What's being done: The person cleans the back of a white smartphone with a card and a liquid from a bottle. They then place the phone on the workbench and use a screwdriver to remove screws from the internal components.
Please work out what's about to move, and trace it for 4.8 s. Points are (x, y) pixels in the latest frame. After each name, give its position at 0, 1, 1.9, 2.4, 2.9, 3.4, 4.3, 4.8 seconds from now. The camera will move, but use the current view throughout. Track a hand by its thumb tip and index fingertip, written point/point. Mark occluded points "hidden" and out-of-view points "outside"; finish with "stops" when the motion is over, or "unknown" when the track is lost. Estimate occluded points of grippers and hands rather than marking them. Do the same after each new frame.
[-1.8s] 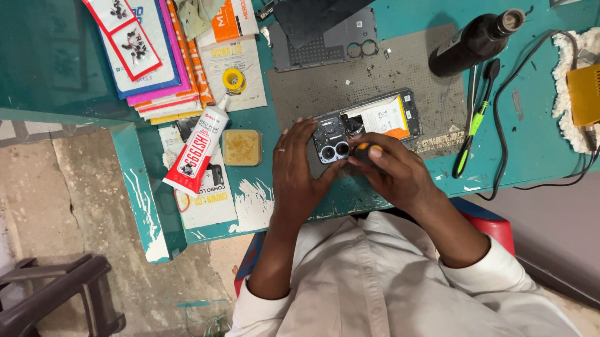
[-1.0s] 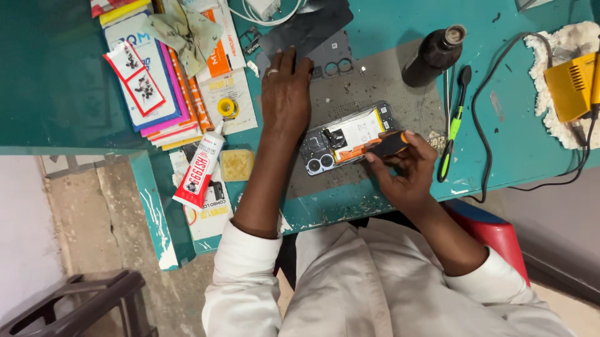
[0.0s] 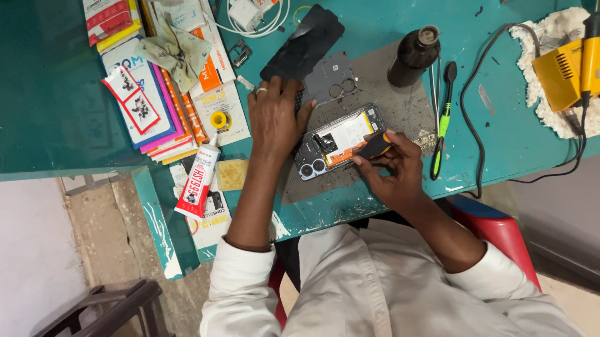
black and orange screwdriver: (372, 147) (381, 147) (339, 161) (324, 171) (318, 169) (312, 169) (309, 169) (307, 168)
grey phone back cover: (323, 81) (312, 98) (299, 108) stops
left hand: (314, 103)/(298, 87) (294, 123)/(277, 107) (322, 175)/(296, 137) (326, 182)/(304, 146) (322, 178)/(313, 159) (318, 179)/(313, 158) (321, 177)/(312, 161) (286, 171)/(289, 165)
right hand: (360, 162)/(389, 135) (366, 158)/(402, 134) (335, 169)/(351, 151) (308, 192)/(313, 172) (311, 182)/(308, 166) (312, 176)/(303, 162) (307, 184)/(300, 167) (307, 183)/(300, 170)

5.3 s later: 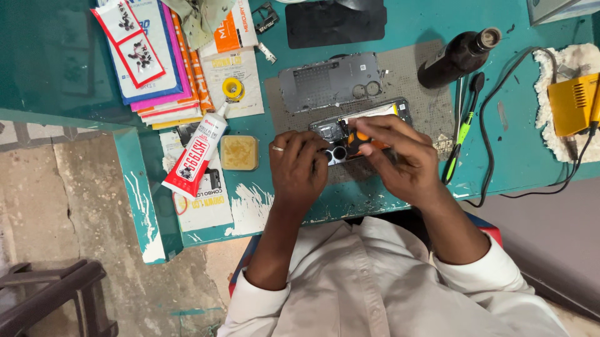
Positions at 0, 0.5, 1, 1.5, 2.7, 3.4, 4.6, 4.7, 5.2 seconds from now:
black and orange screwdriver: (357, 140) (362, 152) (356, 144) (362, 151) (356, 146) (361, 146) (356, 146) (357, 135) (410, 139)
left hand: (318, 151)/(325, 144) (310, 151)/(319, 146) (312, 153)/(319, 146) (312, 152)/(319, 146) (313, 148)/(319, 144) (314, 149)/(318, 144) (313, 152)/(317, 147) (315, 151)/(320, 147) (334, 164)/(342, 150)
right hand: (359, 150)/(357, 126) (355, 163)/(365, 140) (357, 152)/(358, 136) (351, 163)/(359, 144) (346, 163)/(353, 142) (345, 160)/(354, 143) (345, 161)/(355, 134) (358, 152)/(356, 128) (416, 150)/(460, 125)

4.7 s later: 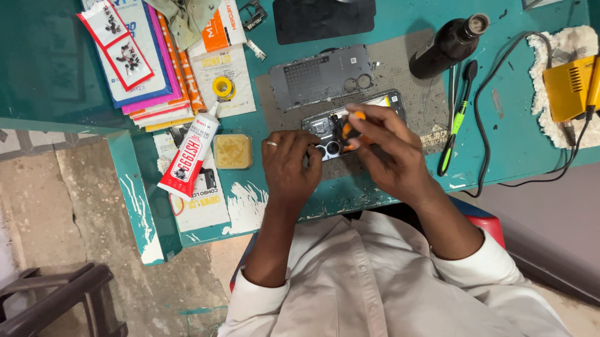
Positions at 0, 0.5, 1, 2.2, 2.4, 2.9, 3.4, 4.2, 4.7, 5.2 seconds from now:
black and orange screwdriver: (351, 127) (406, 130) (413, 128) (383, 144) (371, 123) (355, 124) (331, 130) (327, 123) (328, 123) (333, 124)
left hand: (311, 146)/(315, 141) (330, 158)/(338, 143) (337, 153)/(339, 145) (342, 165)/(308, 120) (333, 163)/(302, 120) stops
right hand: (353, 144)/(350, 120) (412, 141)/(456, 112) (420, 138)/(463, 117) (373, 153)/(405, 132) (364, 135)/(398, 114) (347, 132)/(373, 115) (330, 149)/(333, 126) (324, 134)/(328, 118) (332, 125)/(326, 109) (326, 134)/(330, 115)

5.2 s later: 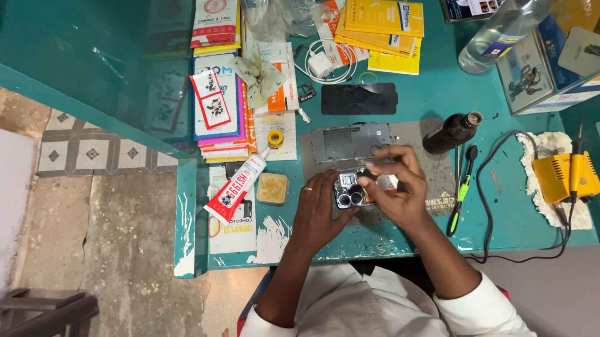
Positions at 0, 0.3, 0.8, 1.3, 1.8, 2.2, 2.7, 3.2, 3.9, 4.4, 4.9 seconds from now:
black and orange screwdriver: (368, 173) (368, 174) (368, 172) (371, 168) (373, 177) (415, 180) (411, 202) (412, 202) (412, 200) (391, 167) (374, 162)
left hand: (356, 209)/(336, 171) (355, 210)/(336, 171) (356, 209)/(336, 173) (355, 211)/(335, 172) (358, 203)/(343, 173) (351, 190)/(359, 180) (355, 190)/(359, 186) (356, 190)/(360, 181) (334, 152)/(344, 141) (363, 215)/(337, 170) (353, 208)/(328, 167)
right hand: (362, 181)/(368, 165) (362, 182)/(368, 168) (373, 171)/(369, 152) (374, 170)/(375, 149) (360, 184)/(369, 160) (413, 190)/(447, 164) (403, 212)/(418, 190) (403, 212)/(421, 190) (404, 211)/(422, 189) (385, 172)/(408, 155) (368, 167)/(388, 150)

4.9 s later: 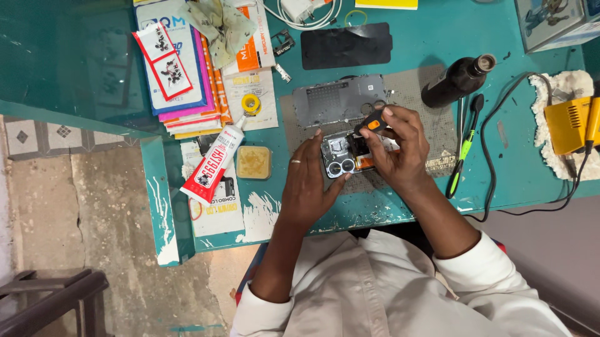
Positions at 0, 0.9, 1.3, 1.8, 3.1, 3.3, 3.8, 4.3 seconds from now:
black and orange screwdriver: (369, 124) (356, 125) (338, 124) (346, 127) (342, 118) stops
right hand: (363, 130)/(386, 109) (352, 140)/(365, 113) (343, 123)/(342, 114) (341, 125)/(350, 115) (350, 120)/(345, 106) (342, 125)/(348, 114) (344, 126)/(349, 116) (350, 118)/(347, 101)

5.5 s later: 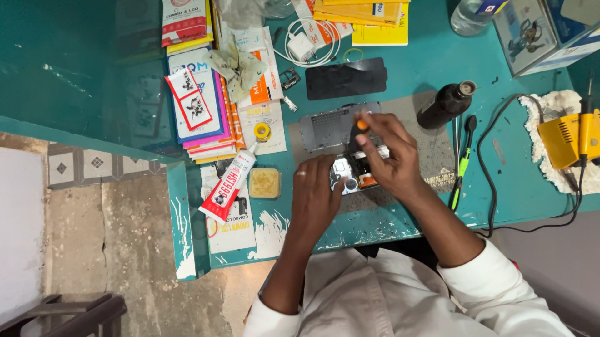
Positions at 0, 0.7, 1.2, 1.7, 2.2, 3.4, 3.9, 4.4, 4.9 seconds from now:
black and orange screwdriver: (357, 136) (406, 145) (415, 178) (409, 178) (407, 179) (354, 144) (346, 145) (348, 145) (357, 144)
left hand: (344, 181)/(332, 158) (341, 166)/(346, 159) (343, 167)/(346, 160) (344, 165)/(344, 160) (339, 168)/(343, 162) (337, 187)/(337, 168) stops
right hand: (357, 139)/(360, 114) (407, 157)/(433, 126) (409, 187)/(424, 166) (406, 187)/(419, 167) (404, 188)/(417, 167) (348, 152)/(365, 128) (341, 153)/(353, 130) (343, 153)/(357, 129) (349, 153)/(369, 131)

